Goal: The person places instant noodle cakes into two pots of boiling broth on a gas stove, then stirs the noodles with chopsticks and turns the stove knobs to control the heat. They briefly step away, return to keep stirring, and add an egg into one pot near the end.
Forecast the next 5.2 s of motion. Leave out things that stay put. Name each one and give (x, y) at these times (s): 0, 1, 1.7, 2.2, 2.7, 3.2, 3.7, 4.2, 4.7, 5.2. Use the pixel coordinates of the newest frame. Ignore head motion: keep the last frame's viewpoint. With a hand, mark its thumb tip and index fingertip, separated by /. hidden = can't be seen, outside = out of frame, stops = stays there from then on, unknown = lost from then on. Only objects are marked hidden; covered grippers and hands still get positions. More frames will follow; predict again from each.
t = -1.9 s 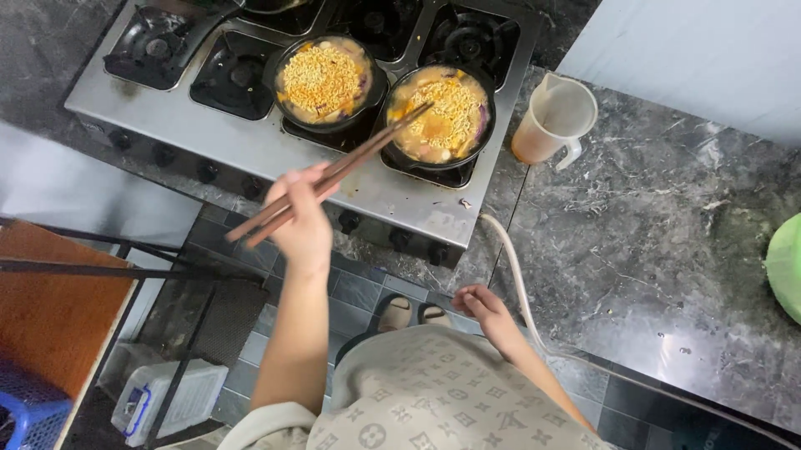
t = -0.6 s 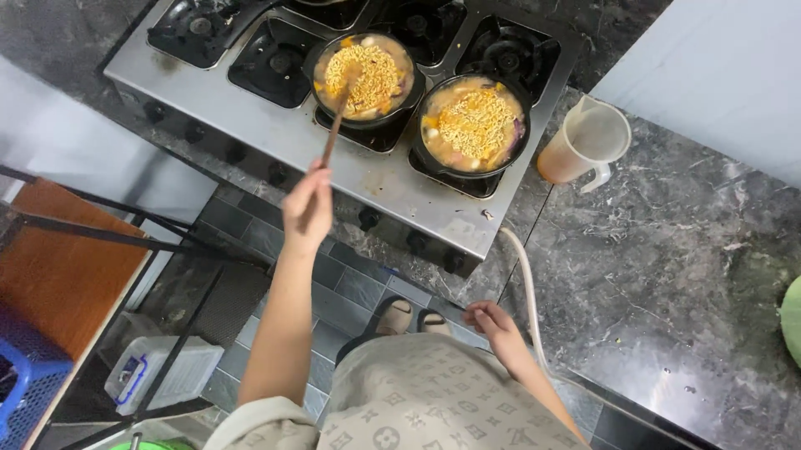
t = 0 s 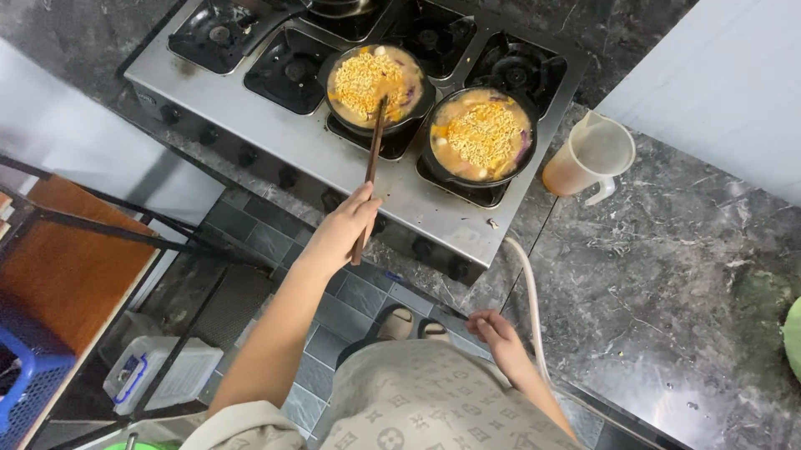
long wooden chopsticks: (370, 179) (341, 121) (365, 130) (339, 147) (311, 159) (338, 168) (361, 165) (383, 167) (380, 171) (356, 180)
left hand: (368, 221)/(373, 201) (345, 147)/(345, 137) (361, 152)/(359, 152) (338, 175)/(342, 166) (302, 163)/(309, 159) (333, 175)/(338, 168) (361, 185)/(362, 179) (384, 197)/(382, 190) (386, 207)/(394, 199) (355, 195)/(354, 193)

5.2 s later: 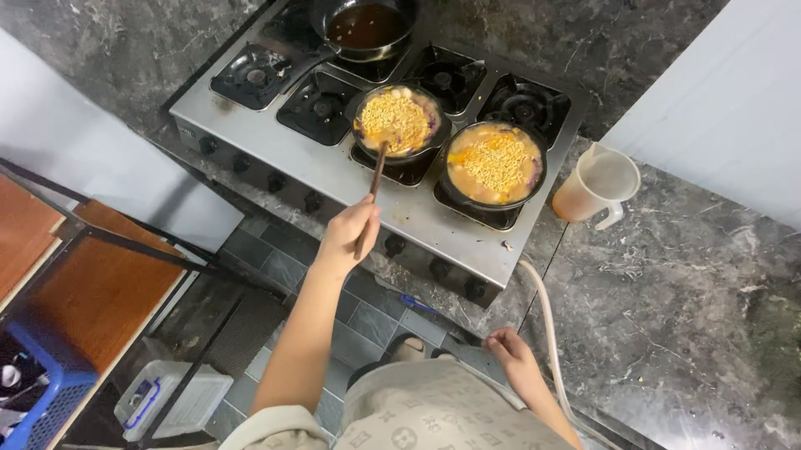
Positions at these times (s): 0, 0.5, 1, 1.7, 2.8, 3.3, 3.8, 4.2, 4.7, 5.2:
long wooden chopsticks: (373, 198) (406, 213) (410, 209) (411, 212) (423, 218) (456, 223) (424, 204) (445, 198) (445, 214) (427, 225)
instant noodle cake: (497, 162) (497, 162) (501, 159) (495, 158) (508, 154) (503, 154) (505, 157) (503, 160) (502, 165) (519, 158)
left hand: (372, 211)/(371, 209) (381, 227)/(389, 217) (386, 219)/(396, 215) (376, 215)/(389, 216) (416, 229)/(420, 221) (449, 244)/(453, 233) (415, 215)/(418, 213) (423, 208)/(431, 207) (424, 222)/(431, 226) (400, 233)/(412, 238)
right hand: (493, 341)/(490, 341) (496, 346)/(496, 348) (505, 345)/(503, 346) (508, 345)/(505, 347) (504, 345)/(500, 347) (498, 344)/(494, 346) (500, 347)/(497, 347) (502, 348)/(498, 348) (488, 360)/(479, 344) (460, 376)/(442, 377)

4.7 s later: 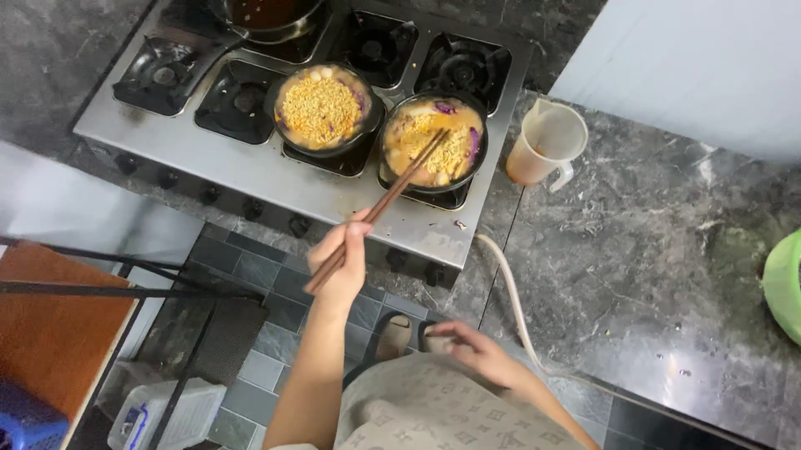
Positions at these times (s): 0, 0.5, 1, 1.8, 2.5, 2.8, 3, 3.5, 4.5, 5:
long wooden chopsticks: (378, 209) (358, 225) (218, 177) (229, 166) (232, 154) (232, 159) (226, 167) (210, 149) stops
instant noodle cake: (319, 108) (319, 108) (319, 108) (313, 113) (332, 113) (301, 97) (298, 96) (306, 92) stops
instant noodle cake: (436, 144) (451, 135) (417, 128) stops
black stove knob: (397, 260) (397, 260) (397, 260) (397, 260) (397, 260) (397, 260) (397, 260) (397, 260) (424, 256) (430, 259)
left hand: (354, 223)/(365, 223) (329, 240)/(345, 241) (174, 191)/(192, 188) (201, 167)/(222, 165) (164, 154)/(191, 157) (200, 170)/(212, 171) (215, 198)/(217, 183) (163, 154)/(190, 162) (129, 160)/(161, 166) (129, 159)/(161, 166)
right hand: (450, 345)/(441, 329) (421, 368)/(405, 369) (379, 294)/(373, 302) (297, 246)/(305, 246) (310, 275)/(316, 272) (288, 275)/(293, 272) (274, 277)/(282, 277) (392, 287)/(414, 284) (425, 268)/(437, 277) (428, 269)/(440, 278)

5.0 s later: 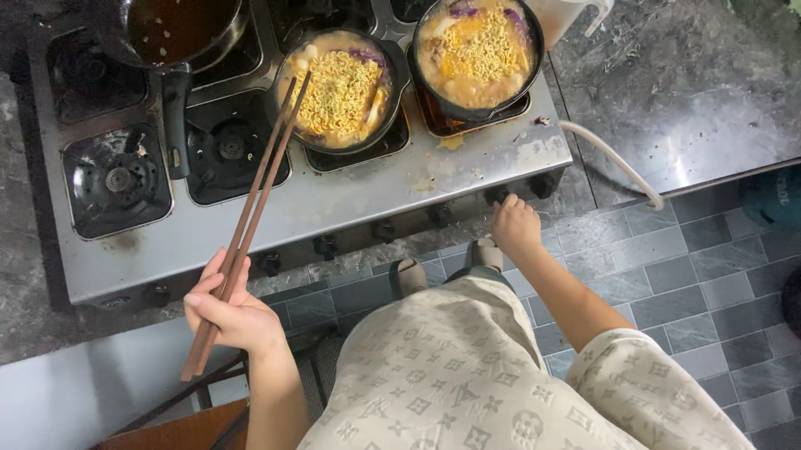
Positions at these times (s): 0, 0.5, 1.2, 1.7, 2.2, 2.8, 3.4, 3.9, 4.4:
long wooden chopsticks: (248, 225) (270, 225) (270, 223) (277, 211) (236, 241) (238, 216) (238, 227) (236, 253) (280, 224)
instant noodle cake: (337, 91) (335, 100) (319, 116) (316, 116) (311, 120) (315, 117) (315, 115) (316, 116) (321, 104)
black stove knob: (497, 195) (483, 216) stops
left hand: (187, 296)/(217, 279) (247, 248)/(256, 233) (240, 246)/(259, 234) (240, 236)/(260, 227) (187, 269)/(214, 258) (193, 245)/(220, 238) (191, 248)/(218, 244) (181, 290)/(209, 277) (258, 250)/(267, 235)
right hand: (495, 206)/(510, 206) (437, 218)/(456, 230) (407, 259)/(415, 254) (410, 268)/(417, 262) (410, 278)/(414, 269) (406, 281)/(411, 274) (405, 285)/(410, 274) (405, 283)/(409, 272) (401, 279)/(407, 270)

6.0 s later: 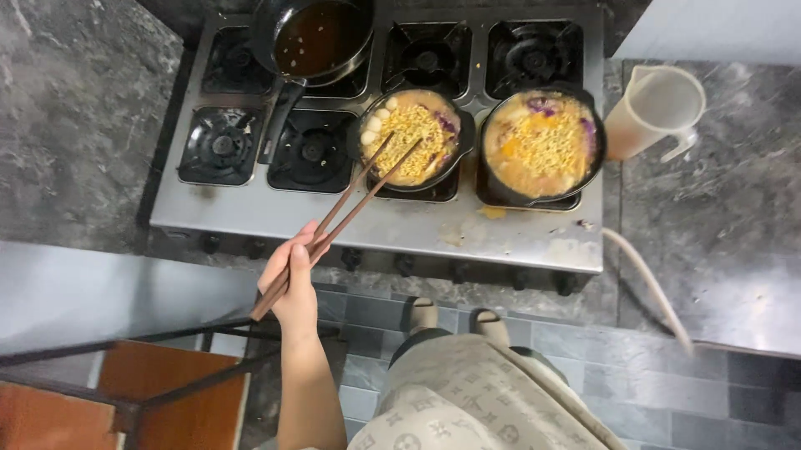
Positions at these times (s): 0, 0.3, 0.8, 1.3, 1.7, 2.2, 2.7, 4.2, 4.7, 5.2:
long wooden chopsticks: (330, 226) (349, 239) (365, 237) (327, 216) (278, 217) (288, 211) (300, 215) (317, 205) (297, 220) (286, 223)
instant noodle cake: (411, 139) (411, 139) (403, 128) (401, 123) (385, 135) (385, 135) (379, 136) (373, 133) (369, 128) (367, 130)
small white egg: (382, 115) (382, 115) (382, 115) (368, 118) (355, 120) (373, 113) (401, 107) (411, 133) stops
left hand: (301, 246)/(310, 234) (320, 270)/(327, 256) (342, 258)/(356, 249) (284, 244)/(307, 235) (243, 230)/(265, 228) (254, 229)/(274, 229) (262, 231)/(282, 230) (260, 223)/(283, 226) (261, 225)/(280, 225) (239, 236)/(261, 225)

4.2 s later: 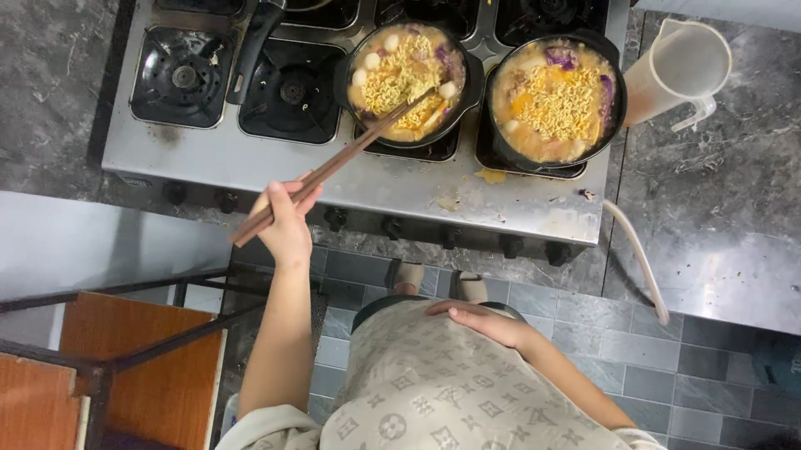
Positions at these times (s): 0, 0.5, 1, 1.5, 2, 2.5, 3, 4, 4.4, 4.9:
long wooden chopsticks: (334, 166) (318, 187) (306, 190) (323, 166) (294, 153) (269, 190) (316, 199) (435, 203) (447, 190) (437, 170)
instant noodle cake: (403, 85) (404, 81) (402, 83) (410, 77) (408, 66) (413, 80) stops
left hand: (270, 184)/(294, 187) (278, 192)/(297, 190) (254, 205)/(276, 190) (268, 182)/(292, 181) (216, 188)/(248, 184) (236, 191)/(257, 186) (285, 220)/(300, 213) (405, 218)/(410, 206) (415, 203)/(426, 197) (370, 203)/(391, 200)
right hand: (450, 312)/(428, 316) (450, 313)/(428, 316) (453, 310)/(432, 314) (451, 309)/(431, 314) (450, 306)/(430, 311) (463, 307)/(442, 308) (488, 314)/(482, 307) (534, 313)/(528, 301) (536, 313)/(530, 300) (545, 313)/(538, 301)

